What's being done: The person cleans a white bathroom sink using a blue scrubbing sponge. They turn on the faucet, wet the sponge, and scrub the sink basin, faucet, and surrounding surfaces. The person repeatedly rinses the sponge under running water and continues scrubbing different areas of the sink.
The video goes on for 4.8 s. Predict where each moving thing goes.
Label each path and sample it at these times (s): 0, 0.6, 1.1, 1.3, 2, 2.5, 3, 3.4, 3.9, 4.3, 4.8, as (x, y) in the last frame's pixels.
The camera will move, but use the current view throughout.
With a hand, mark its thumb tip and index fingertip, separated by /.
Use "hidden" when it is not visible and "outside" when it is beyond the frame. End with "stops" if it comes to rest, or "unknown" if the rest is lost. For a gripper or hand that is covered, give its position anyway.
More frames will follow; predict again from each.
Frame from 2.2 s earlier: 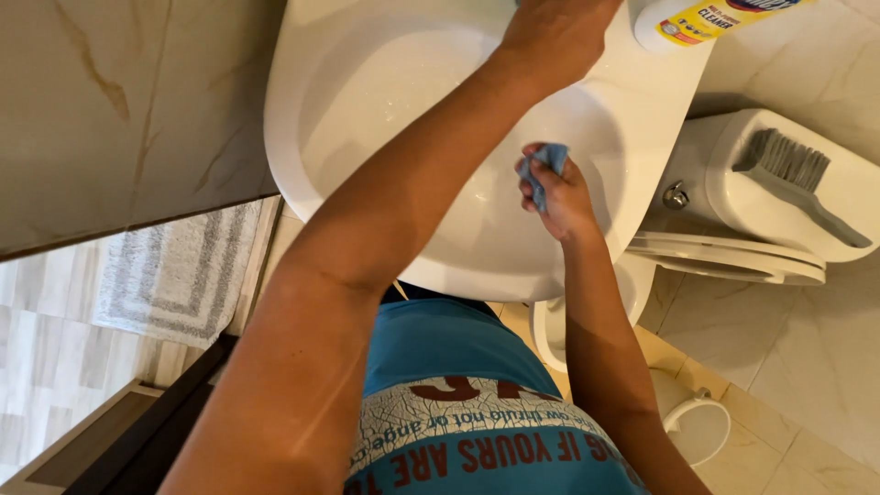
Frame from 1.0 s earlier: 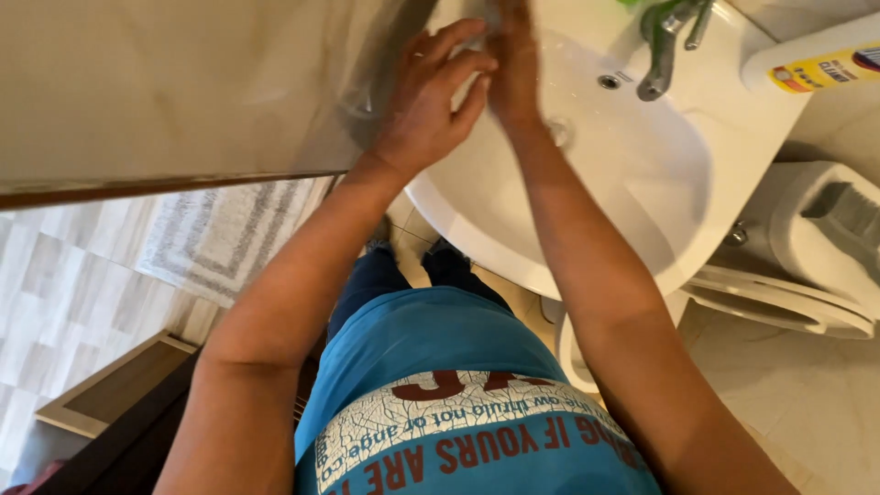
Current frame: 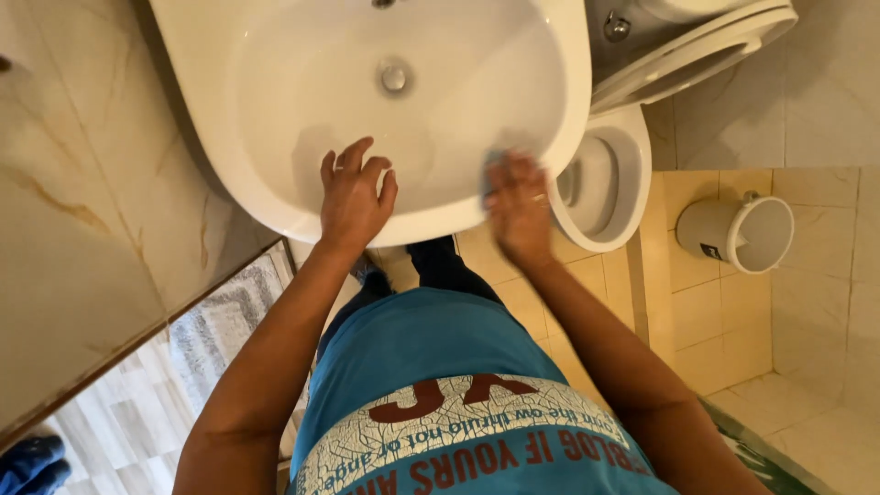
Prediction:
blue scrubbing sponge: (494, 172) outside outside outside (194, 25) (323, 7) (443, 0) (483, 169) (295, 50) (397, 26) (374, 195)
left hand: (392, 173)/(388, 167) (389, 171)/(384, 172) (386, 170)/(381, 170) (387, 169)/(380, 167) (269, 201)/(277, 180) (277, 189)/(282, 177) (304, 168)/(304, 162) (303, 166)/(301, 157) (284, 173)/(279, 150) (297, 169)/(286, 148) (302, 171)/(291, 149)
right hand: (490, 196)/(489, 166) outside outside (370, 5)/outside (234, 60)/(187, 24) (319, 23)/(316, 16) (444, 17)/(442, 11) (496, 173)/(499, 183) (307, 41)/(307, 28) (422, 18)/(439, 13) (386, 204)/(380, 199)

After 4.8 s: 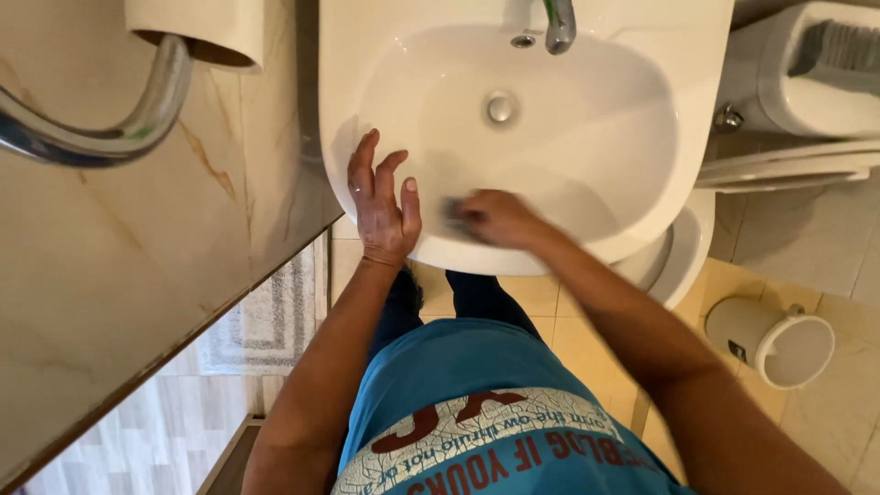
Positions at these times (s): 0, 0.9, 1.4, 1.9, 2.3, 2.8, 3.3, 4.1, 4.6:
blue scrubbing sponge: (455, 213) (451, 233) (435, 229) (507, 236) (544, 237) (479, 156) (417, 77) (504, 98) (434, 153)
left hand: (410, 180)/(406, 156) (394, 179)/(394, 157) (431, 169)/(437, 155) (473, 210)/(463, 202) (469, 209)/(464, 204) (462, 200)/(461, 176) (452, 193)/(437, 156) (458, 190)/(450, 158) (457, 190)/(450, 163)
right hand: (465, 225)/(459, 218) (464, 244)/(445, 230) (432, 230)/(424, 227) (507, 261)/(504, 241) (553, 249)/(554, 227) (447, 208)/(447, 192) (418, 74)/(426, 64) (521, 84)/(523, 71) (437, 178)/(436, 165)

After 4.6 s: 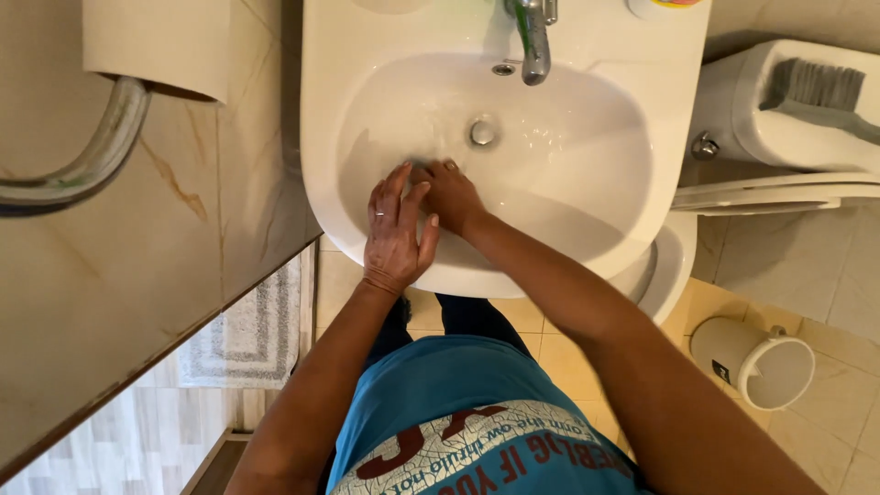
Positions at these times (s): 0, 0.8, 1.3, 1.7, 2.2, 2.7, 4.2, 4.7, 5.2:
blue scrubbing sponge: (419, 173) (497, 98) (560, 223) (523, 180) (518, 114) (500, 95) (531, 118) (553, 161) (590, 216)
chrome faucet lever: (551, 10) (551, 10) (551, 10) (551, 10) outside outside outside hidden hidden
left hand: (436, 213)/(429, 186) (431, 209)/(430, 185) (430, 211)/(431, 190) (511, 63)/(535, 24) outside (443, 123)/(448, 114) (521, 81)/(518, 61) (568, 5)/outside unknown
right hand: (422, 197)/(421, 185) (505, 112)/(508, 111) (562, 240)/(554, 226) (523, 180)/(518, 164) (523, 80)/(512, 94) (489, 78)/(486, 69) (524, 82)/(522, 104) (550, 129)/(554, 167) (572, 218)/(566, 213)

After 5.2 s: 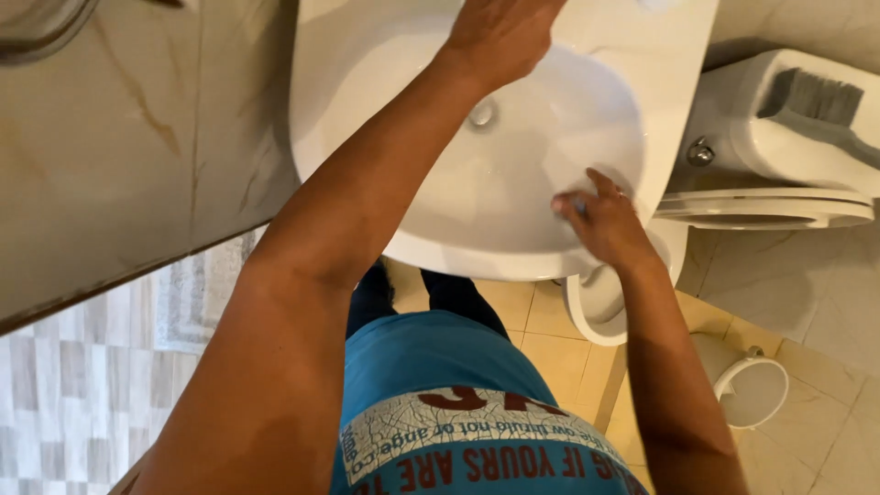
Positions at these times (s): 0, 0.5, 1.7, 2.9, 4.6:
blue scrubbing sponge: (579, 205) (457, 252) (322, 54) (623, 203) (651, 70)
right hand: (560, 204)/(555, 201) (449, 256)/(458, 228) (288, 104)/(300, 59) (595, 216)/(643, 189) (620, 106)/(633, 60)

